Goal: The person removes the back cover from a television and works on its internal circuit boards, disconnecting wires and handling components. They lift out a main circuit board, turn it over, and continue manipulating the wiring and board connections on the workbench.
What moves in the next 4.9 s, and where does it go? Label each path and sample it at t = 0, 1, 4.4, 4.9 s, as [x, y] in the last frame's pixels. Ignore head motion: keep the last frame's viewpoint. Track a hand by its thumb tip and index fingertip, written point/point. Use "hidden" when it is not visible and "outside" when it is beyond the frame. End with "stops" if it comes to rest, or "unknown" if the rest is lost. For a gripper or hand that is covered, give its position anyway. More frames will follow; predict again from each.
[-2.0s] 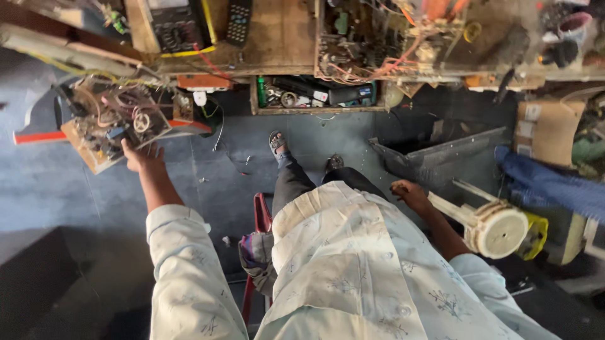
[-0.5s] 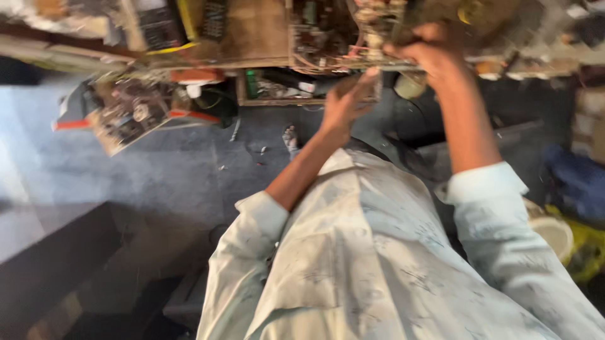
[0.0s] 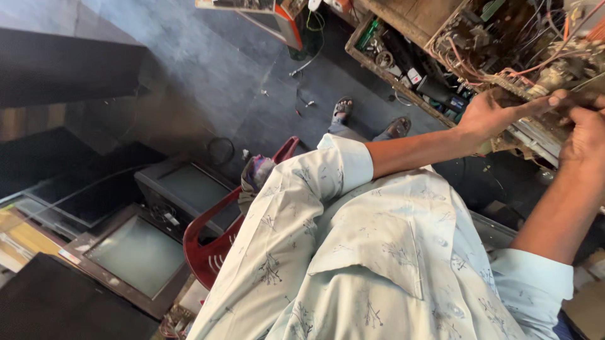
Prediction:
small yellow tube socket board: hidden hidden [468, 92] [395, 118]
left hand: [547, 106]/[536, 98] [520, 98]/[506, 95] [489, 90]/[482, 87] [397, 137]/[400, 115]
right hand: [561, 109]/[576, 97] [556, 81]/[555, 98] unknown

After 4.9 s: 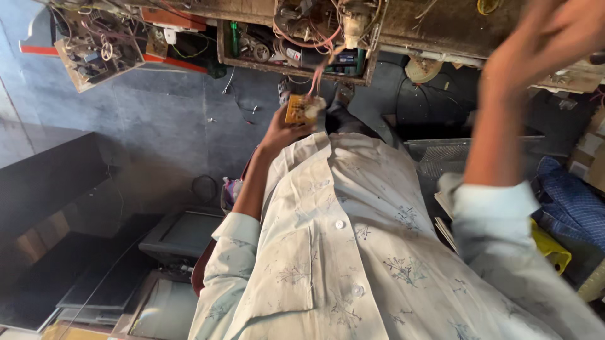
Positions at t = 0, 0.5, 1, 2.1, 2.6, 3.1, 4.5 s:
large tan main circuit board: [317, 23] [317, 23] [317, 23] [290, 7] [288, 5] [292, 3] [318, 4]
small yellow tube socket board: [302, 110] [302, 82] stops
left hand: [311, 127]/[307, 104] [262, 30]/[261, 33] [286, 52]/[283, 29] [275, 60]/[283, 50] unknown
right hand: [528, 5]/[520, 41] [368, 50]/[385, 38] [325, 69]/[332, 67] [303, 37]/[292, 18] [291, 21]/[283, 7] [286, 10]/[283, 4] [296, 91]/[291, 87]

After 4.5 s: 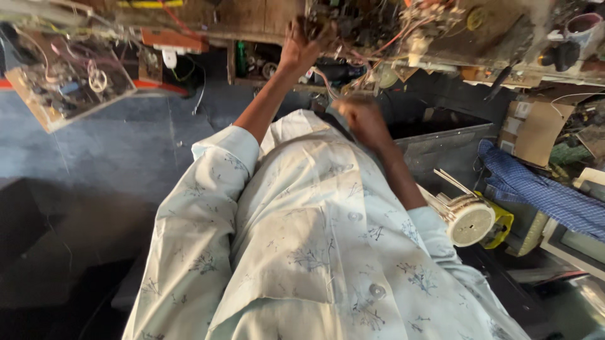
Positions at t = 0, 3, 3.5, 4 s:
large tan main circuit board: [352, 28] outside stops
small yellow tube socket board: [348, 102] [366, 91] [366, 91] hidden
right hand: [346, 107]/[340, 104] outside outside [306, 112]/[315, 65]

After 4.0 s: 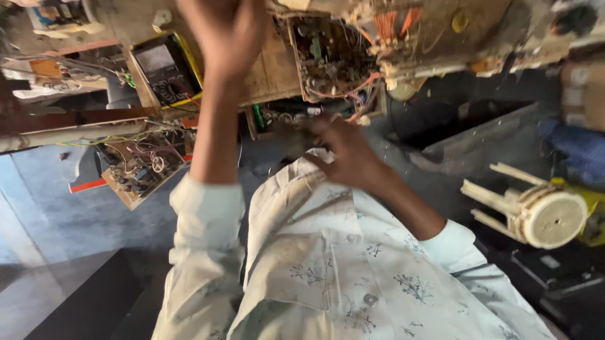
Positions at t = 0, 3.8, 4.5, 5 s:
large tan main circuit board: [333, 59] [338, 118] [342, 118] [346, 114]
yellow and orange wire bundle: hidden [367, 111] [375, 110] [379, 106]
left hand: [251, 12]/outside [331, 148]/[307, 140] [335, 151]/[309, 142] [337, 152]/[311, 141]
right hand: [305, 152]/[301, 117] [355, 83]/[353, 76] [378, 104]/[373, 94] [382, 103]/[376, 89]

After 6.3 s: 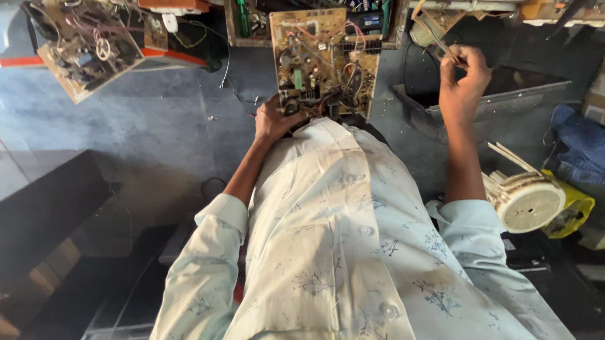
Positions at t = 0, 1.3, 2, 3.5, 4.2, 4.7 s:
large tan main circuit board: [323, 64] [309, 75] [301, 87] [298, 89] [295, 96] [307, 95]
yellow and orange wire bundle: [431, 34] [354, 18] hidden hidden hidden hidden
left hand: [306, 114]/[295, 94] [292, 135]/[279, 109] [283, 140]/[268, 114] [279, 142]/[262, 116] stops
right hand: [445, 59]/[451, 56] [362, 98]/[365, 90] [335, 124]/[341, 117] [354, 101]/[349, 84] [292, 57]/[303, 60] [313, 66]/[319, 72]

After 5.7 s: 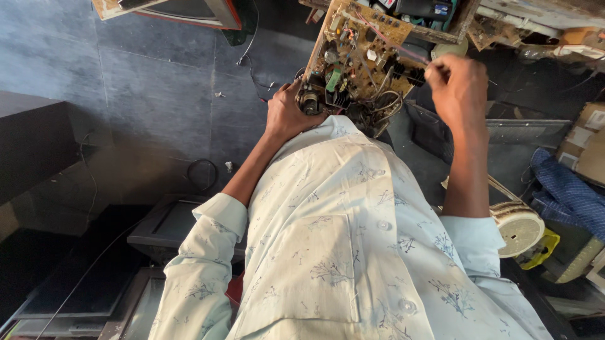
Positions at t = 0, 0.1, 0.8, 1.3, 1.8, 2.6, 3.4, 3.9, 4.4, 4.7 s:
large tan main circuit board: [361, 64] [362, 63] [345, 65] [352, 54] [363, 51] [359, 60] [350, 65] [351, 51] [339, 50] [343, 55]
left hand: [325, 115]/[307, 82] [325, 115]/[306, 82] [316, 115]/[296, 88] [315, 98]/[304, 79] [308, 73]/[300, 84] [306, 66]/[294, 81] [306, 71]/[303, 64] [308, 71]/[303, 65] [303, 75]/[299, 61] [307, 80]/[297, 57]
right hand: [427, 69]/[431, 65] [436, 60]/[439, 57] [419, 50]/[417, 47] [441, 26]/[434, 14] [456, 16]/[453, 24] [438, 46]/[429, 43] [422, 52]/[414, 43] [428, 40]/[421, 27] [413, 23]/outside [358, 18]/[354, 3]

